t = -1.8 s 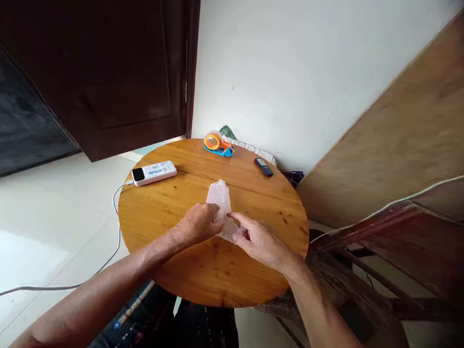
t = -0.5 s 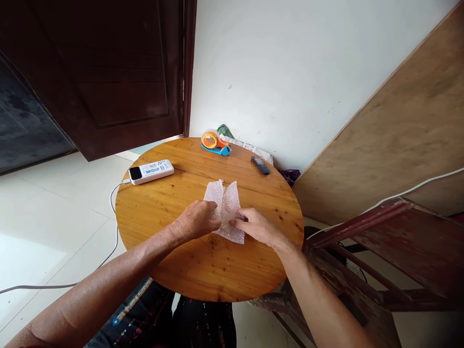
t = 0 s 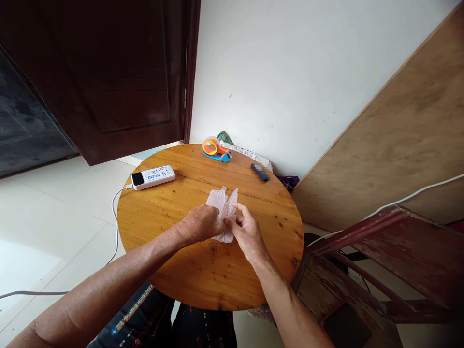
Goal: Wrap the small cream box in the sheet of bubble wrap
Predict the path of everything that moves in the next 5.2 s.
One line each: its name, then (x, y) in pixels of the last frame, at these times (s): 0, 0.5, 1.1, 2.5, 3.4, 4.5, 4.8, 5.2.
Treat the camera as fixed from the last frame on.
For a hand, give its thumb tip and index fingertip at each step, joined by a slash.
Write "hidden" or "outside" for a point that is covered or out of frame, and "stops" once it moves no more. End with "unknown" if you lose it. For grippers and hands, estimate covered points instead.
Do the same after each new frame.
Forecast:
left hand: (218, 225)/(213, 228) (216, 228)/(221, 214) (214, 228)/(219, 205) (214, 227)/(215, 229) (215, 230)/(217, 231) stops
right hand: (225, 218)/(229, 204) (223, 225)/(221, 203) (221, 232)/(217, 203) (228, 195)/(229, 195) (230, 196)/(228, 199) (231, 192)/(223, 189) (228, 181)/(223, 183) (235, 185)/(234, 192)

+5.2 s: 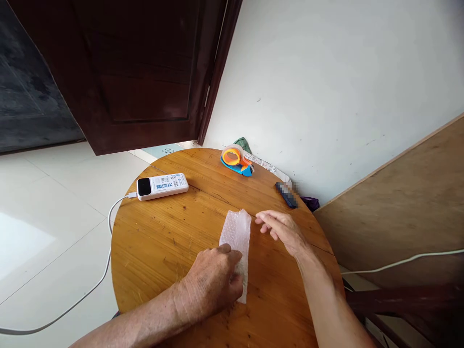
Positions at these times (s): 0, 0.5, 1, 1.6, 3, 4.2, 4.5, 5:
sheet of bubble wrap: (237, 246) (234, 244) (238, 242) (230, 270) (225, 253) (223, 249) stops
small cream box: hidden hidden hidden hidden (224, 260) (224, 251) stops
left hand: (231, 275)/(233, 275) (230, 274)/(232, 273) (228, 269)/(228, 269) (226, 263)/(223, 229) (230, 261)/(225, 223) (226, 254)/(226, 234) (225, 250)/(226, 228) (227, 249)/(224, 240)
right hand: (257, 211)/(254, 218) (237, 222)/(244, 227) (244, 227)/(249, 229) (238, 277)/(238, 283) (233, 239)/(231, 243) (233, 236)/(230, 245) (235, 239)/(225, 235) (234, 251)/(225, 244)

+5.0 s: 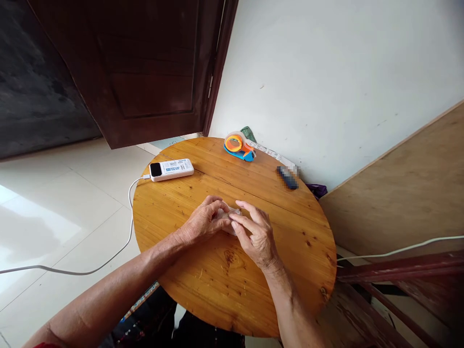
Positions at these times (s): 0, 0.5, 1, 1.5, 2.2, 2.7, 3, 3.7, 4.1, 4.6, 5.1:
sheet of bubble wrap: (227, 218) (228, 219) (229, 220) (228, 219) (227, 218) (234, 223) (237, 222) (248, 234) (244, 231) (244, 226) (234, 216)
small cream box: (228, 220) (228, 220) (229, 220) (229, 220) (227, 220) (233, 226) (235, 227) hidden hidden (239, 247) (221, 229)
left hand: (231, 220)/(229, 214) (221, 225)/(229, 214) (217, 220)/(227, 207) (218, 215)/(222, 204) (223, 223)/(224, 198) (227, 236)/(234, 197) (230, 237)/(233, 198) (239, 239)/(244, 214) (236, 223)/(234, 213) (236, 218)/(229, 206) (227, 214)/(219, 195)
right hand: (237, 220)/(229, 215) (235, 220)/(230, 219) (250, 214)/(244, 214) (241, 220)/(237, 211) (236, 219)/(233, 214) (260, 208)/(255, 207) (265, 205)/(259, 200) (264, 204)/(261, 201) (254, 209)/(254, 204) (255, 212)/(253, 215) (251, 219)/(249, 214)

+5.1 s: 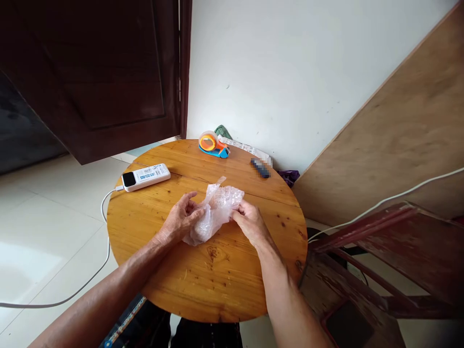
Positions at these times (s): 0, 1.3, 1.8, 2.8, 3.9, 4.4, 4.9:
sheet of bubble wrap: (213, 212) (208, 206) (208, 203) (213, 223) (215, 225) (211, 228) (210, 230)
small cream box: (202, 226) (203, 213) (206, 219) (270, 208) (272, 207) (268, 204) (211, 220)
left hand: (205, 211)/(198, 194) (191, 201)/(185, 190) (187, 198)/(185, 191) (186, 204)/(189, 185) (213, 252)/(217, 225) (204, 269)/(209, 251) (200, 270)/(204, 259)
right hand: (229, 211)/(227, 207) (252, 196)/(252, 193) (220, 221)/(213, 224) (271, 213)/(272, 198) (226, 224)/(222, 217) (266, 209)/(276, 198) (217, 228)/(209, 208)

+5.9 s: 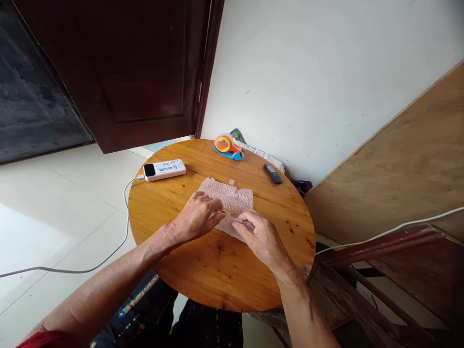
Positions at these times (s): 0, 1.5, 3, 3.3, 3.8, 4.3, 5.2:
sheet of bubble wrap: (228, 206) (226, 209) (230, 206) (232, 213) (237, 215) (236, 216) (228, 209)
left hand: (223, 215)/(219, 213) (221, 215)/(223, 207) (220, 214)/(221, 214) (219, 224)/(220, 230) (223, 221)/(228, 222) (223, 225)/(231, 221) (226, 227)/(228, 209)
right hand: (236, 222)/(236, 227) (239, 219)/(232, 217) (221, 226)/(220, 214) (242, 221)/(234, 216) (244, 223)/(250, 211) (245, 222)/(246, 211) (229, 230)/(229, 205)

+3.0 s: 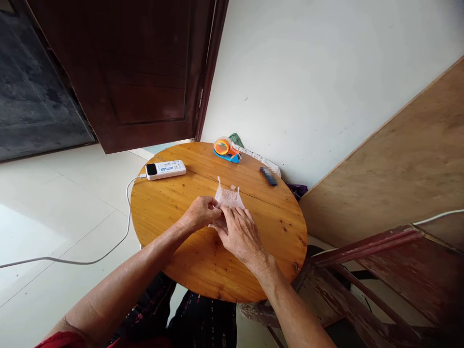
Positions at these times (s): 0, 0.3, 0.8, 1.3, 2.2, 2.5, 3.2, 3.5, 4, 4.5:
sheet of bubble wrap: (228, 205) (230, 211) (235, 214) (234, 215) (227, 208) (227, 207) (229, 209) (229, 208) (227, 225) (228, 227)
left hand: (219, 213)/(220, 212) (218, 222)/(219, 227) (222, 219)/(226, 220) (222, 223)/(229, 220) (224, 225)/(227, 209) (224, 221)/(228, 206) (222, 225)/(233, 220) (222, 224)/(231, 222) (224, 224)/(225, 212) (217, 229)/(223, 217)
right hand: (219, 223)/(218, 212) (240, 219)/(232, 214) (242, 222)/(247, 211) (243, 221)/(244, 211) (227, 228)/(227, 204) (229, 231)/(226, 203) (228, 205)/(231, 205) (229, 206)/(230, 204) (232, 223)/(227, 223) (230, 228)/(228, 218)

